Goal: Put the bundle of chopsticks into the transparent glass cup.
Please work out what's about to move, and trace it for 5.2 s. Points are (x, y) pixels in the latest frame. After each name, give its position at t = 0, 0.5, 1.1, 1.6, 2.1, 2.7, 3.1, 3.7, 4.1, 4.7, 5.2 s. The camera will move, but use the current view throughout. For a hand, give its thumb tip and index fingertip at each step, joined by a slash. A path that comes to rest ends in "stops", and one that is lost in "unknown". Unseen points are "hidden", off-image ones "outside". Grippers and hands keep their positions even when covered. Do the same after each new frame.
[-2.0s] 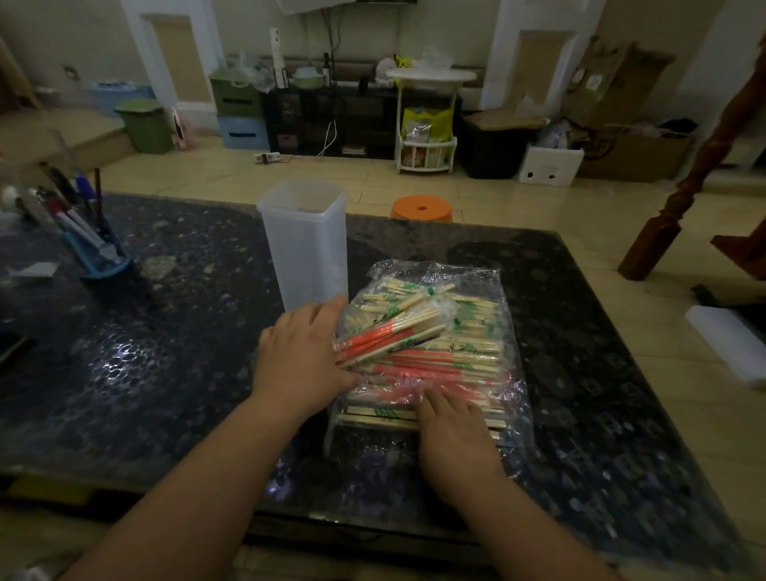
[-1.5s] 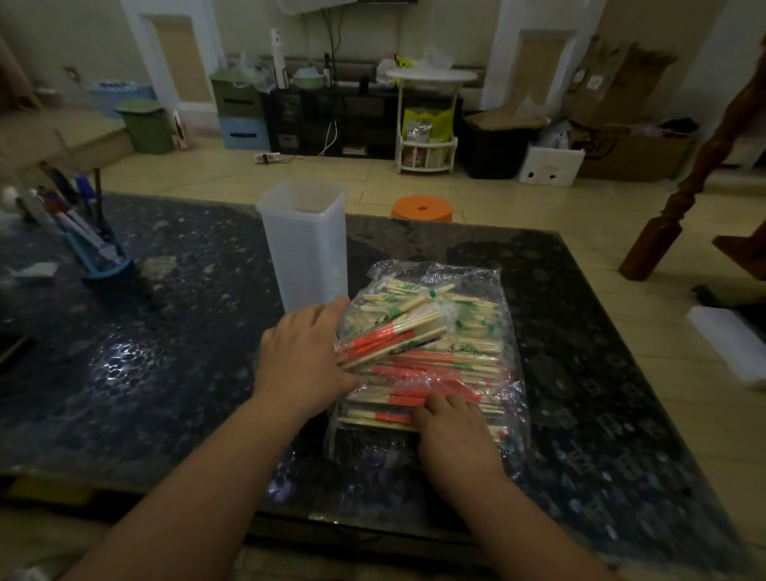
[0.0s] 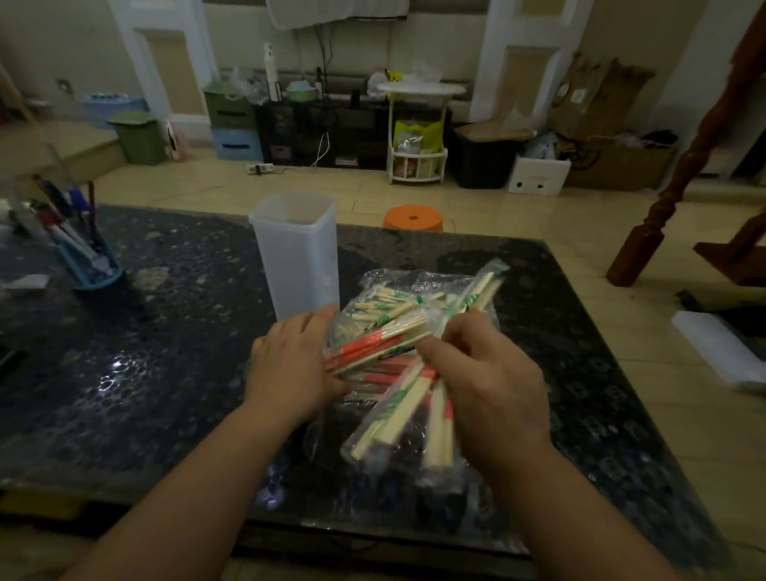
small bunch of wrapped chopsticks: (431, 375) (477, 334) (453, 338) (413, 339) hidden hidden hidden hidden hidden hidden hidden
left hand: (360, 376)/(333, 296) (364, 378)/(341, 297) (368, 381)/(350, 298) (369, 380)/(349, 298) (370, 381)/(351, 300) (363, 376)/(339, 297) (359, 373)/(329, 294) (364, 375)/(334, 294) (361, 375)/(332, 294) (363, 378)/(335, 297) (362, 380)/(336, 299)
right hand: (413, 352)/(425, 355) (439, 318)/(435, 327) (438, 328)/(447, 321) (452, 320)/(476, 307) (466, 314)/(478, 280) (464, 323)/(463, 301) (407, 403)/(406, 421) (414, 426)/(412, 378) (424, 415)/(410, 379) (420, 417)/(402, 388) (419, 421)/(404, 393)

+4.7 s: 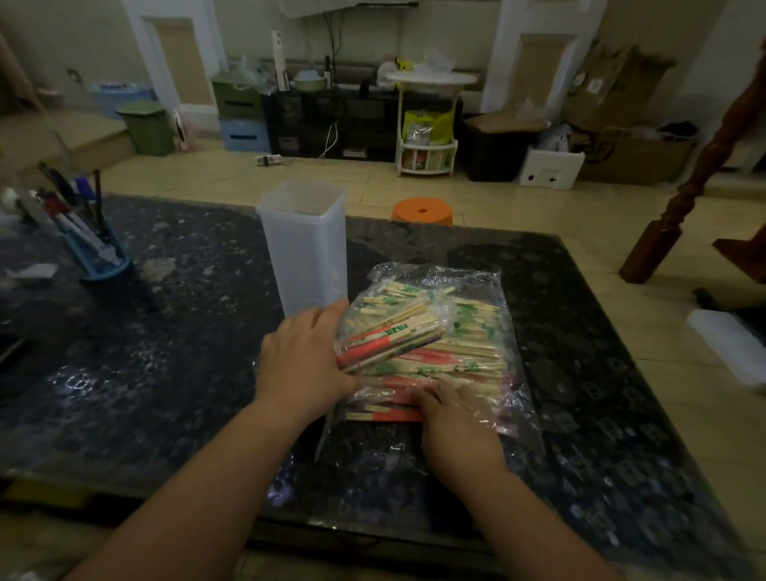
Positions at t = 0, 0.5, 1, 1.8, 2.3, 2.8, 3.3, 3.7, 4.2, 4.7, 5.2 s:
large bundle of wrapped chopsticks: (365, 343) (366, 344) (366, 344) (366, 345) (364, 344) (350, 339) (362, 353) (368, 356) (375, 365) (375, 362) (375, 352)
small bunch of wrapped chopsticks: (416, 414) (417, 416) (415, 422) (415, 432) (417, 443) (444, 376) (512, 320) (470, 327) (470, 324) (438, 333) hidden
left hand: (372, 375)/(343, 291) (371, 377)/(345, 293) (372, 376)/(345, 293) (372, 378)/(346, 292) (366, 377)/(342, 294) (361, 372)/(325, 290) (369, 380)/(347, 297) (371, 380)/(357, 297) (376, 387)/(365, 306) (376, 382)/(365, 299) (377, 381)/(363, 299)
right hand: (430, 416)/(412, 385) (428, 420)/(413, 391) (424, 436)/(403, 406) (409, 433)/(386, 396) (418, 432)/(408, 421) (420, 373)/(427, 367) (448, 308)/(448, 297) (439, 319)/(440, 306) (445, 313)/(448, 312) (448, 312)/(470, 307) (472, 305)/(486, 282)

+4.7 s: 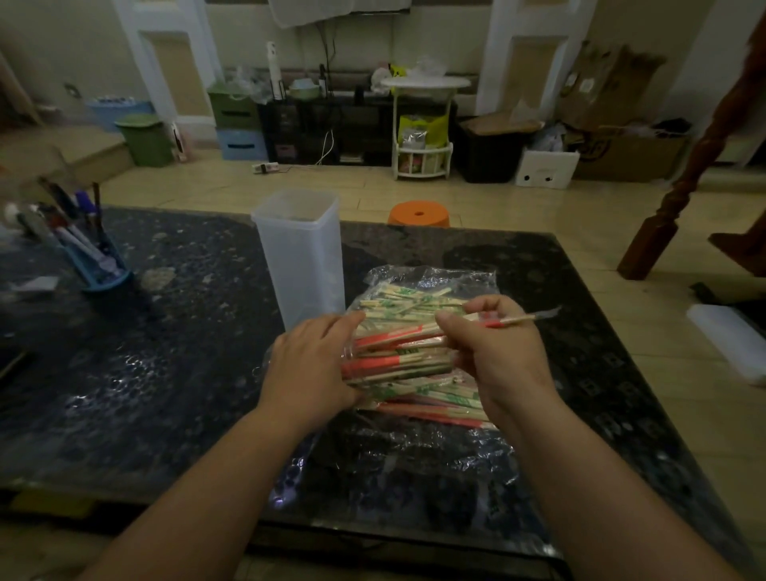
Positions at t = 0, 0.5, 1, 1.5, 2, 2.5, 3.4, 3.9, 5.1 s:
large bundle of wrapped chopsticks: (371, 363) (371, 354) (372, 353) (355, 336) stops
small bunch of wrapped chopsticks: hidden hidden hidden hidden hidden (411, 411) (416, 431) (432, 431) (473, 322)
left hand: (373, 383)/(360, 302) (374, 382)/(358, 301) (380, 384)/(360, 302) (365, 373)/(333, 294) (365, 377)/(331, 295) (365, 378)/(335, 296) (364, 378)/(339, 298) (364, 378)/(336, 297) (360, 378)/(332, 298)
right hand: (440, 311)/(461, 306) (464, 304)/(477, 282) (441, 315)/(446, 287) (457, 343)/(446, 335) (403, 451)/(382, 433) (424, 418)/(408, 389) (420, 430)/(416, 410) (402, 426)/(394, 393) (446, 308)/(450, 303)

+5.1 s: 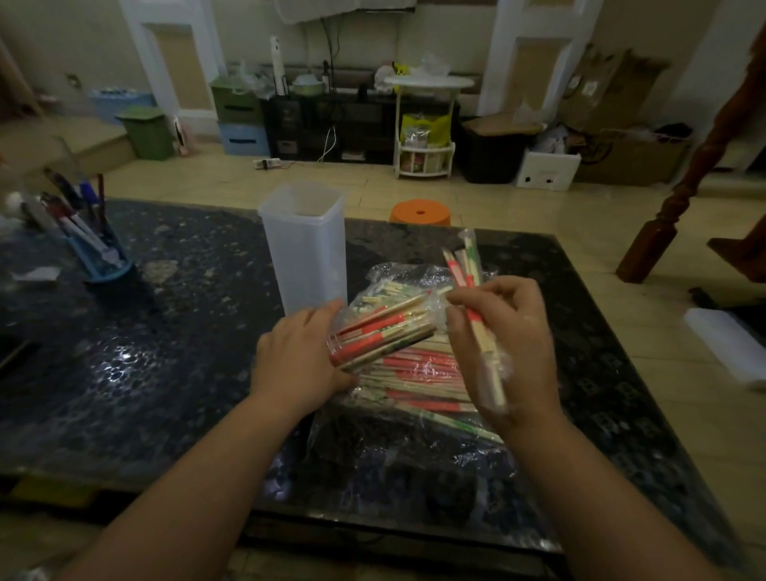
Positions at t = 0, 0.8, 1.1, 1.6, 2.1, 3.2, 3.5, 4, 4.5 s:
large bundle of wrapped chopsticks: (359, 335) (368, 354) (370, 351) (370, 347) (372, 343) (358, 334) (359, 335) stops
small bunch of wrapped chopsticks: (478, 319) (451, 327) (428, 328) hidden hidden hidden hidden hidden hidden
left hand: (363, 372)/(336, 293) (367, 378)/(356, 295) (367, 377)/(356, 295) (368, 377)/(357, 296) (370, 377)/(359, 292) (362, 373)/(337, 290) (367, 375)/(342, 291) stops
right hand: (452, 304)/(456, 300) (446, 318)/(460, 316) (469, 313)/(463, 315) (467, 313)/(477, 309) (445, 315)/(453, 287) (407, 437)/(394, 448) (412, 442)/(402, 390) (425, 427)/(411, 401) (421, 424)/(405, 386)

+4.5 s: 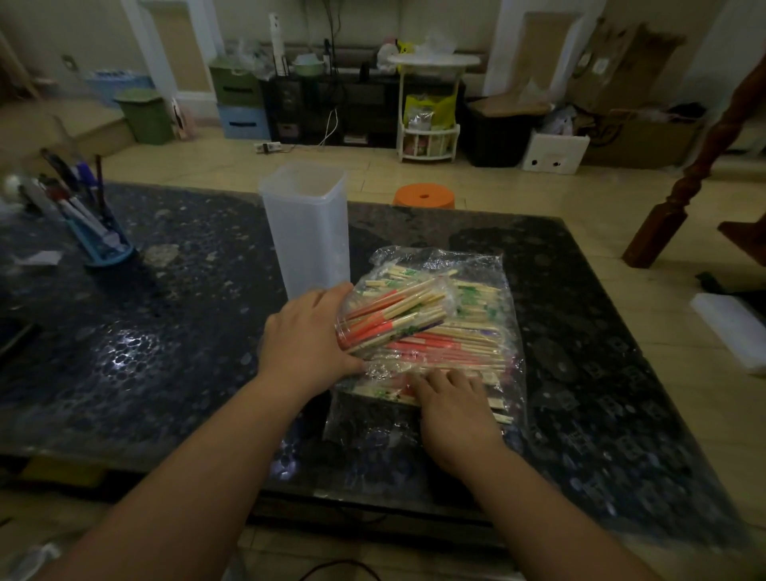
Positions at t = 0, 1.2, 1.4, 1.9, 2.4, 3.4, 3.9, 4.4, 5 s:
large bundle of wrapped chopsticks: (366, 322) (366, 325) (364, 321) (355, 318) (366, 328) (380, 339) (380, 337) (371, 323) (359, 314)
small bunch of wrapped chopsticks: (416, 397) (423, 414) (424, 406) (433, 340) (487, 284) (420, 310) hidden hidden hidden
left hand: (373, 361)/(348, 277) (371, 366)/(350, 281) (369, 365)/(346, 278) (363, 356)/(334, 275) (369, 360)/(351, 277) (377, 373)/(376, 292) (377, 375)/(376, 290) (371, 359)/(358, 277) (364, 356)/(341, 273)
right hand: (424, 407)/(408, 369) (424, 408)/(420, 394) (413, 404)/(408, 387) (417, 353)/(414, 338) (449, 288)/(451, 272) (445, 300)/(455, 291) (462, 293)/(444, 292) (477, 287)/(464, 278) (412, 420)/(401, 426)

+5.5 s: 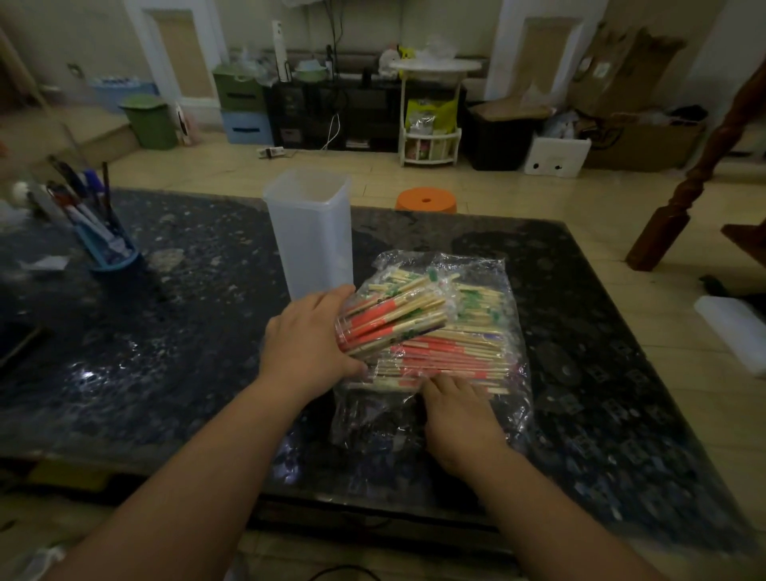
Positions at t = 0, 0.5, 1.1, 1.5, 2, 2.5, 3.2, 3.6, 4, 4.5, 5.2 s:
large bundle of wrapped chopsticks: (367, 320) (371, 325) (367, 323) (363, 319) (363, 322) (369, 326) (382, 343) (386, 347) (384, 343) (379, 334) (364, 317)
small bunch of wrapped chopsticks: (424, 387) (427, 407) (433, 401) (439, 376) (458, 291) (516, 288) (473, 305) (422, 319) hidden hidden hidden
left hand: (371, 366)/(349, 280) (374, 366)/(354, 282) (372, 365)/(352, 280) (370, 361)/(349, 281) (368, 363)/(347, 283) (375, 360)/(355, 279) (376, 372)/(376, 292) (380, 374)/(385, 293) (380, 374)/(381, 293) (377, 370)/(370, 284) (370, 360)/(345, 275)
right hand: (428, 413)/(420, 373) (433, 405)/(423, 394) (431, 399)/(418, 390) (424, 374)/(418, 362) (436, 283)/(461, 300) (487, 258)/(482, 272) (471, 294)/(469, 312) (465, 295)/(452, 287) (489, 283)/(506, 276) (491, 284)/(473, 275) (431, 414)/(412, 422)

